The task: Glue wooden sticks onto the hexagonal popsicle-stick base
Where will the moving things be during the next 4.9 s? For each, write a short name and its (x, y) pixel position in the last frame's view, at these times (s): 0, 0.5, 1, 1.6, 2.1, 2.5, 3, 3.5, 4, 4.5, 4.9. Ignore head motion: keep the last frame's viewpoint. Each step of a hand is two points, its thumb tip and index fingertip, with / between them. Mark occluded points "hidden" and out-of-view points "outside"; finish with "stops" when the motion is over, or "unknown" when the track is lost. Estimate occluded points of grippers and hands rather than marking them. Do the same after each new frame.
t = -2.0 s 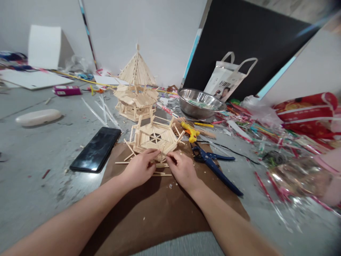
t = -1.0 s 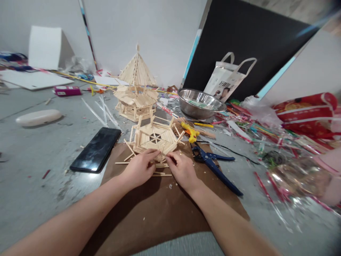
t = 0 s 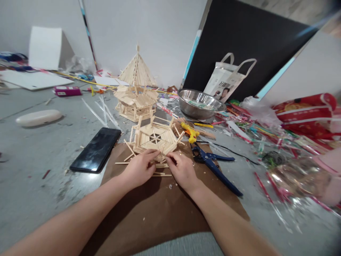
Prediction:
short wooden stick: (164, 155) (164, 155) (163, 155) (164, 156) (170, 157) (170, 157) (170, 157) (170, 157) hidden hidden hidden
thin wooden stick: hidden hidden hidden hidden hidden hidden hidden (171, 172) (171, 172) (177, 169) (186, 154)
left hand: (152, 164)/(162, 152) (152, 164)/(162, 152) (152, 164)/(162, 152) (152, 164)/(162, 151) (151, 161)/(159, 150) (153, 164)/(155, 163) (153, 168)/(151, 170) (156, 172)/(151, 173) (156, 171)/(158, 170) stops
right hand: (167, 158)/(165, 158) (168, 158)/(165, 158) (168, 158)/(165, 158) (168, 159)/(167, 157) (174, 163)/(172, 164) (177, 167)/(175, 168) (178, 168)/(177, 168) (178, 159)/(175, 156) (175, 165)/(174, 164) (186, 167)/(180, 168) (184, 152)/(183, 154)

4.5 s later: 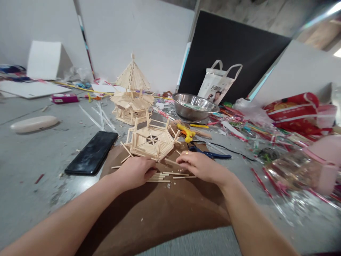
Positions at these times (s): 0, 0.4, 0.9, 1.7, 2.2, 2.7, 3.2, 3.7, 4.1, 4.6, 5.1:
thin wooden stick: (173, 162) (181, 148) (172, 149) stops
right hand: (183, 164)/(177, 165) (180, 149)/(180, 152) (172, 150)/(173, 151) (170, 151)/(170, 151) stops

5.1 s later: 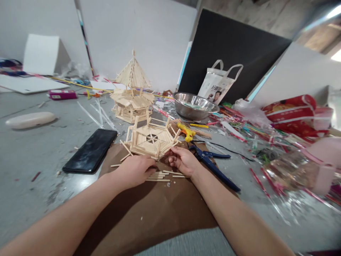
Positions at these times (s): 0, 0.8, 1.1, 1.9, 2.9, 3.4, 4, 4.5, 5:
thin wooden stick: (170, 147) (170, 147) (170, 147) (176, 153) (172, 167) stops
thin wooden stick: hidden hidden hidden hidden hidden hidden (165, 162) (176, 162) (173, 148)
left hand: (154, 169)/(156, 169) (155, 169)/(155, 168) (154, 169)/(155, 168) (151, 167)/(150, 169) (137, 174)/(137, 175) (139, 167)/(139, 169) (147, 164)/(149, 168) (153, 157)/(152, 159) (152, 161)/(154, 161)
right hand: (171, 148)/(170, 150) (171, 148)/(171, 150) (171, 147)/(171, 150) (176, 152)/(178, 157) (169, 170)/(168, 170) (160, 174)/(157, 172) (163, 164)/(160, 163) (174, 161)/(175, 163) (173, 147)/(173, 148)

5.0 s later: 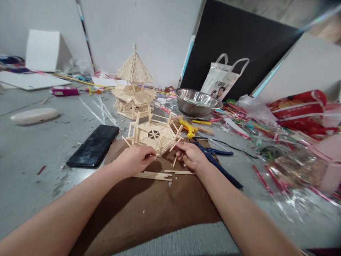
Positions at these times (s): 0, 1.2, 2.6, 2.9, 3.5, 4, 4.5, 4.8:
left hand: (154, 157)/(156, 157) (155, 159)/(153, 162) (155, 160)/(152, 163) (155, 160)/(152, 162) (155, 160)/(152, 163) (155, 159)/(157, 157) (155, 160)/(159, 152) (155, 160)/(160, 152)

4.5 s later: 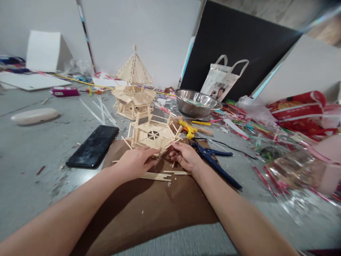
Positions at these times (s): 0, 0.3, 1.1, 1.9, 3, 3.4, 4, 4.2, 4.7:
thin wooden stick: (172, 146) (171, 145) (172, 145) (173, 144) (180, 149) (171, 156) hidden hidden hidden
thin wooden stick: hidden hidden hidden hidden hidden (130, 145) (162, 155) (168, 152) (168, 145)
left hand: (155, 161)/(159, 153) (155, 161)/(159, 153) (155, 160)/(158, 153) (152, 157)/(155, 151) (136, 151)/(137, 152) (131, 146)/(133, 146) (153, 157)/(153, 160) (159, 157)/(159, 158) (155, 159)/(154, 162)
right hand: (172, 144)/(170, 144) (171, 145)/(170, 145) (171, 144)/(171, 144) (174, 144)/(173, 144) (179, 150)/(179, 150) (172, 160)/(169, 161) (162, 158)/(161, 164) (167, 151)/(165, 154) (168, 142)/(167, 145)

